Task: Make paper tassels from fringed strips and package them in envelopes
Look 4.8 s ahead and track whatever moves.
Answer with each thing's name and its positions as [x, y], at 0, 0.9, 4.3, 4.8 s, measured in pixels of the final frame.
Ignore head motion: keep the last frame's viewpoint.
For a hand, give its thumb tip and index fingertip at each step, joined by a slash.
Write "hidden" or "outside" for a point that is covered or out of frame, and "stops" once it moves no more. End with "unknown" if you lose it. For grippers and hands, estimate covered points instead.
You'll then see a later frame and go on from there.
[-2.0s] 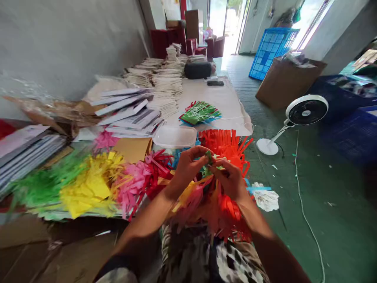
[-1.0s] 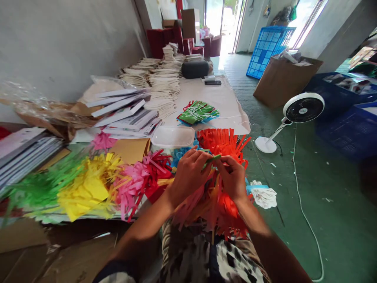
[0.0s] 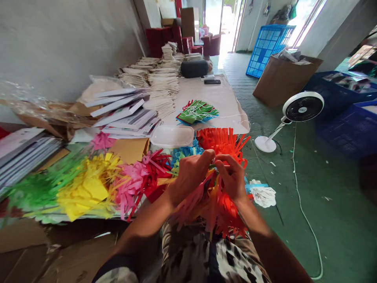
multicolored paper tassel bunch: [210, 201] [230, 228] hidden hidden
white string: hidden [242, 164] [201, 213] [168, 267]
left hand: [212, 160]/[212, 161] [252, 210]/[245, 197] unknown
right hand: [215, 161]/[212, 161] [231, 159]/[227, 163] [302, 233]/[305, 232] [295, 211]/[296, 208]

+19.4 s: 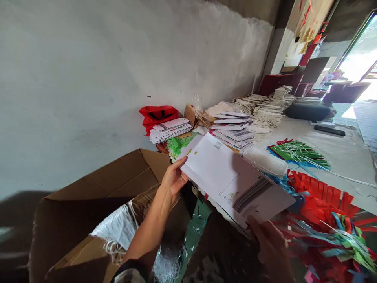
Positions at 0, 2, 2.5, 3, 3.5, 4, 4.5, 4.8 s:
white envelope with tassel picture: [234, 181] [194, 207] [214, 177] [212, 175] [209, 173] [230, 220] [234, 220] [232, 241]
right hand: [249, 218]/[251, 231] [244, 207]/[240, 199] [248, 210]/[250, 210] [247, 210]/[248, 207] [244, 196]/[244, 197] [252, 198]/[241, 190] [255, 204]/[250, 195] [251, 207]/[245, 203]

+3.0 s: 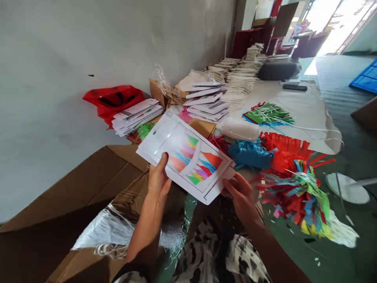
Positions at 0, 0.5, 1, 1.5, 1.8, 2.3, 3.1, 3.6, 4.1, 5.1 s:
white envelope with tassel picture: [186, 157] [184, 156] [208, 196] [212, 195] [211, 213] [207, 221] [243, 234] [250, 244] [241, 239] [218, 229]
left hand: [168, 153]/[167, 146] [166, 151]/[168, 148] [190, 228]/[196, 193] [202, 169]/[198, 165] [198, 176]/[201, 170] [192, 181]/[196, 175] [216, 219]/[218, 219] [232, 234]/[241, 231] [206, 219]/[212, 215] [208, 190]/[213, 189]
right hand: [225, 181]/[226, 178] [220, 170]/[221, 170] [227, 170]/[216, 165] [230, 175]/[226, 167] [226, 179]/[222, 175] [223, 180]/[218, 179] [215, 226]/[214, 229] [245, 237]/[243, 237] [289, 274]/[260, 227] unknown

